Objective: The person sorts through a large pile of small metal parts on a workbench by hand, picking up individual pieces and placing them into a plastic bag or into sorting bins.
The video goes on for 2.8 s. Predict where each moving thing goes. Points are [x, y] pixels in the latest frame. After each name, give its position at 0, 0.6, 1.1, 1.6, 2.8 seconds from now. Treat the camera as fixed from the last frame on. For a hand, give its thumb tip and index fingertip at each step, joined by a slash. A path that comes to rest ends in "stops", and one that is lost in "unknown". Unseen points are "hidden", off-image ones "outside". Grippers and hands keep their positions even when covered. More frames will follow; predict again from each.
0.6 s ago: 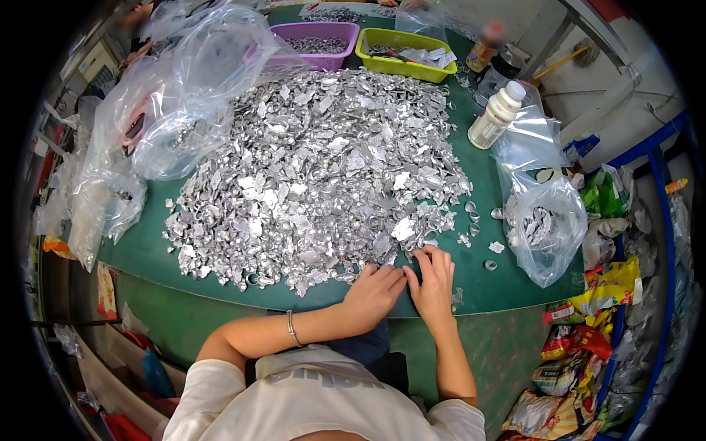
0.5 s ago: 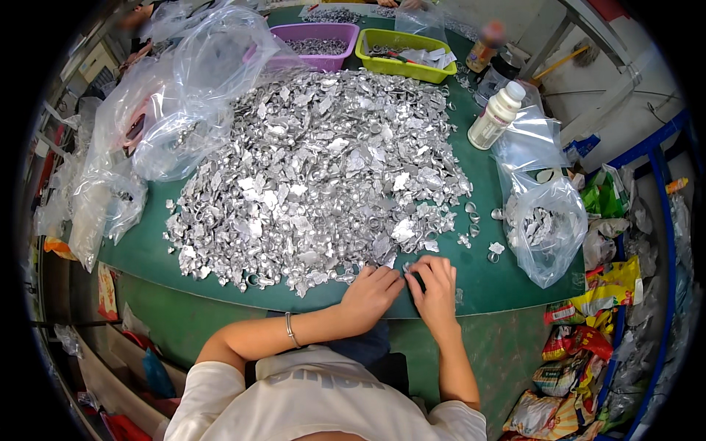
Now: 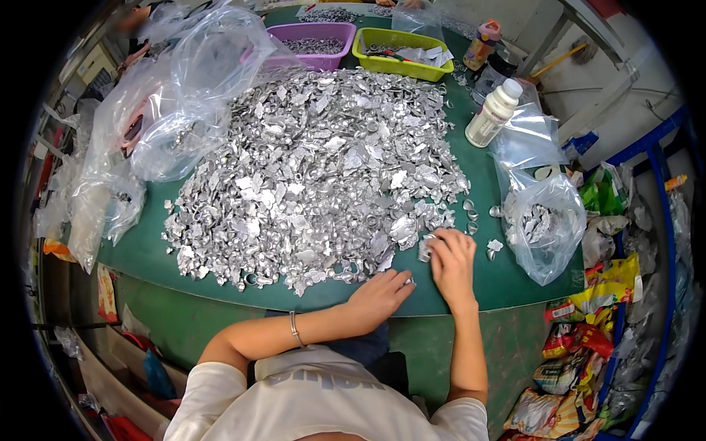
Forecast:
small silver metal ring part: [426, 252] [441, 250] [453, 262] stops
curved silver metal piece: [469, 205] [469, 205] [469, 205] [469, 205] [455, 211]
left hand: [394, 300]/[414, 282] [399, 302]/[416, 288] [405, 300]/[425, 280] [393, 313]/[411, 295] [402, 305]/[426, 281]
right hand: [437, 253]/[434, 243] [442, 255]/[446, 245] [467, 247]/[466, 236] [447, 232]/[449, 218] [446, 215]/[449, 210]

